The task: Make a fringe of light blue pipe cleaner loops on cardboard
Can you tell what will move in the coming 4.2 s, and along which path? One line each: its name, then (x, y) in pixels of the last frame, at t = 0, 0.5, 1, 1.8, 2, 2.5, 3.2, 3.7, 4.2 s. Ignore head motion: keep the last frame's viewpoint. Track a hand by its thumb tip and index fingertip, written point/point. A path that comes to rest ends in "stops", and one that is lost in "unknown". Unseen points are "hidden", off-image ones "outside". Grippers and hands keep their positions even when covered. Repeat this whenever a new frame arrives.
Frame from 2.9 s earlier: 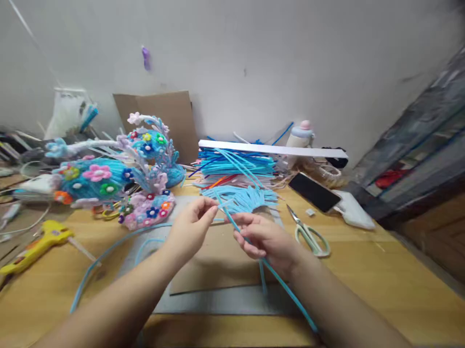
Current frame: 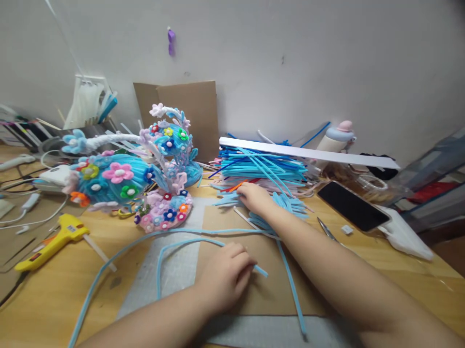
small bunch of light blue pipe cleaners: (236, 196) (282, 146) (275, 155) (268, 159) hidden hidden hidden hidden hidden
loose bunch of light blue pipe cleaners: (272, 200) (272, 200) (272, 200) (272, 200) (272, 200) (255, 192) (274, 148) (270, 190) (263, 194)
right hand: (237, 195)/(234, 196) (286, 138)/(278, 137) (288, 172)/(282, 165) (274, 159)/(271, 159) (265, 172)/(261, 168) (247, 199)/(245, 197) (266, 158)/(265, 164) (268, 189)/(263, 189) (260, 189)/(249, 184)

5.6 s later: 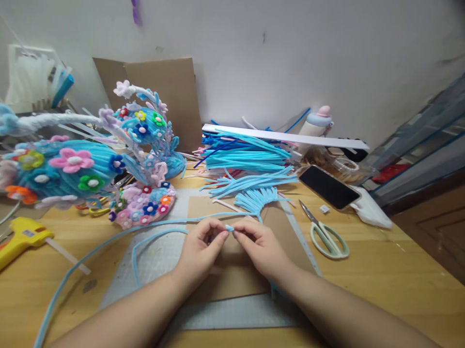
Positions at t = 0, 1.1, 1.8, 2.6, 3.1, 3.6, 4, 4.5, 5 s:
light blue pipe cleaner: (272, 287) (270, 288) (285, 317) (284, 312) (285, 313) (284, 312) (284, 312) (282, 315) (287, 321)
left hand: (227, 232)/(226, 231) (226, 242)/(236, 236) (228, 251)/(245, 243) (235, 239)/(229, 245) (233, 242)/(237, 241) (233, 251)/(240, 245) (231, 248)/(233, 249) (229, 249)/(232, 250) (232, 256)/(233, 262)
right hand: (234, 231)/(227, 232) (233, 229)/(237, 244) (237, 252)/(240, 256) (233, 248)/(237, 257) (235, 245)/(240, 251) (239, 246)/(244, 250) (239, 246)/(246, 248) (238, 248)/(242, 256) (240, 256)/(243, 264)

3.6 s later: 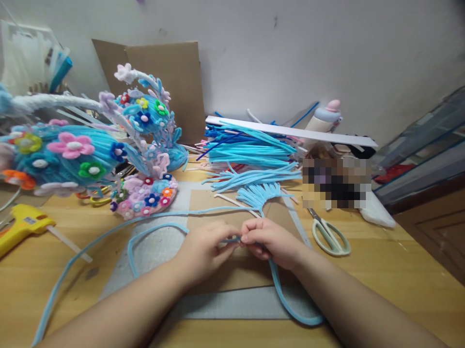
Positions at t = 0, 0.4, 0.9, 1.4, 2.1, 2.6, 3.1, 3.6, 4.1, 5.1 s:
light blue pipe cleaner: (286, 305) (286, 305) (284, 308) (289, 314) (294, 315) (318, 263) (294, 323) (250, 262) (290, 317) (288, 318)
left hand: (236, 244)/(242, 239) (233, 241)/(235, 242) (231, 242)/(234, 243) (234, 249)/(235, 255) (241, 259)/(238, 266) (239, 267)/(238, 270) (244, 264)/(238, 270) (235, 261)/(235, 269) (239, 263)/(235, 268) (238, 261)/(236, 265)
right hand: (242, 239)/(246, 243) (242, 239)/(248, 242) (241, 241)/(244, 249) (242, 250)/(245, 257) (247, 260)/(249, 266) (248, 275)/(256, 286) (249, 266)/(249, 272) (249, 269)/(263, 280) (247, 261)/(249, 267) (246, 262)/(248, 265)

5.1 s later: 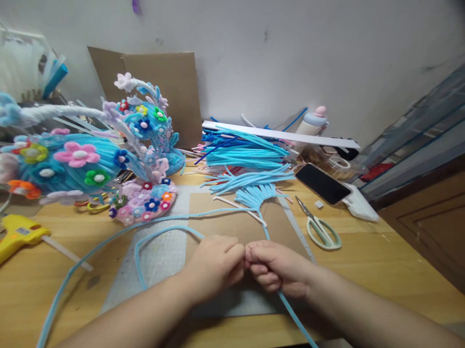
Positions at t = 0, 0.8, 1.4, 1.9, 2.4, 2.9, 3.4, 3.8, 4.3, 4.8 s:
long light blue pipe cleaner strand: (139, 243) (138, 245) (139, 244) (131, 249) (133, 248) (132, 246) (132, 244) (134, 245) (140, 244) (140, 245)
light blue pipe cleaner: (290, 309) (284, 313) (292, 312) (253, 237) (251, 248) (225, 231) (224, 227) (216, 227) (219, 213) (219, 212)
light blue pipe cleaner: hidden hidden hidden hidden hidden (247, 179) (251, 163) (247, 226) (243, 235) (242, 236)
left hand: (240, 260)/(239, 264) (238, 258)/(238, 264) (238, 258)/(237, 264) (228, 236)/(228, 241) (259, 282)/(279, 275) (245, 260)/(254, 261) (245, 263)/(252, 262) (234, 251)/(249, 244) (231, 237)/(232, 228) (232, 236)/(230, 226)
right hand: (248, 260)/(250, 263) (245, 258)/(255, 261) (248, 259)/(253, 261) (268, 243)/(254, 239) (238, 236)/(227, 229) (236, 184)/(231, 183) (241, 161)/(235, 161) (253, 230)/(250, 233) (244, 235)/(240, 239) (242, 236)/(239, 244)

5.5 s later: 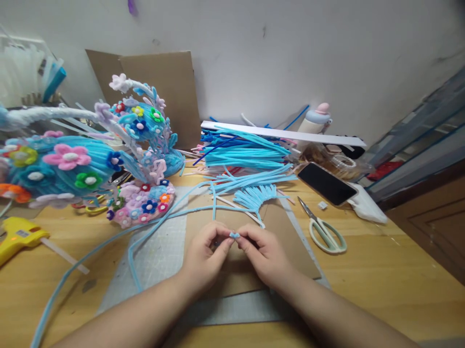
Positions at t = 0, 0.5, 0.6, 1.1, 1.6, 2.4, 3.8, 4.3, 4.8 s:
light blue pipe cleaner: (214, 217) (212, 218) (211, 219) (208, 221) (200, 223) (200, 222) (206, 226) stops
light blue pipe cleaner: (238, 237) (237, 236) (238, 237) (247, 248) (265, 271) (283, 290) (291, 310) (286, 304) (279, 308)
left hand: (231, 239)/(233, 241) (228, 241)/(234, 243) (227, 242)/(237, 241) (230, 244)/(242, 241) (230, 247)/(245, 235) (228, 242)/(236, 241) (235, 257)/(237, 262) (241, 260)/(236, 264) (235, 258)/(236, 263)
right hand: (238, 238)/(235, 246) (236, 235)/(240, 252) (236, 234)/(240, 251) (239, 233)/(242, 245) (238, 238)/(241, 245) (239, 240)/(244, 248) (243, 260)/(250, 266) (245, 260)/(246, 271) (241, 254)/(249, 259)

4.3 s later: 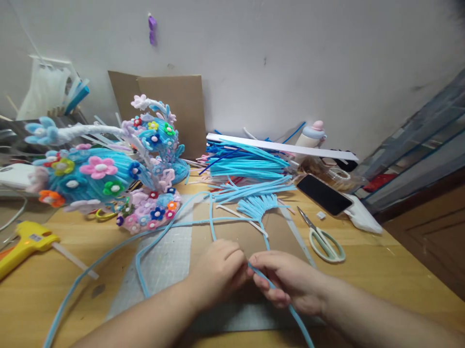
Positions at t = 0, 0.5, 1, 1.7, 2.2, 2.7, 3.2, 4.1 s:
light blue pipe cleaner: (291, 308) (284, 312) (286, 311) (309, 265) (289, 311) (300, 256) (289, 316) (292, 321)
right hand: (251, 266)/(252, 277) (247, 260)/(254, 264) (248, 263)/(251, 274) (249, 268)/(256, 277) (249, 261)/(253, 270) (249, 274)/(254, 281) (248, 264)/(253, 268) (254, 266)/(256, 274)

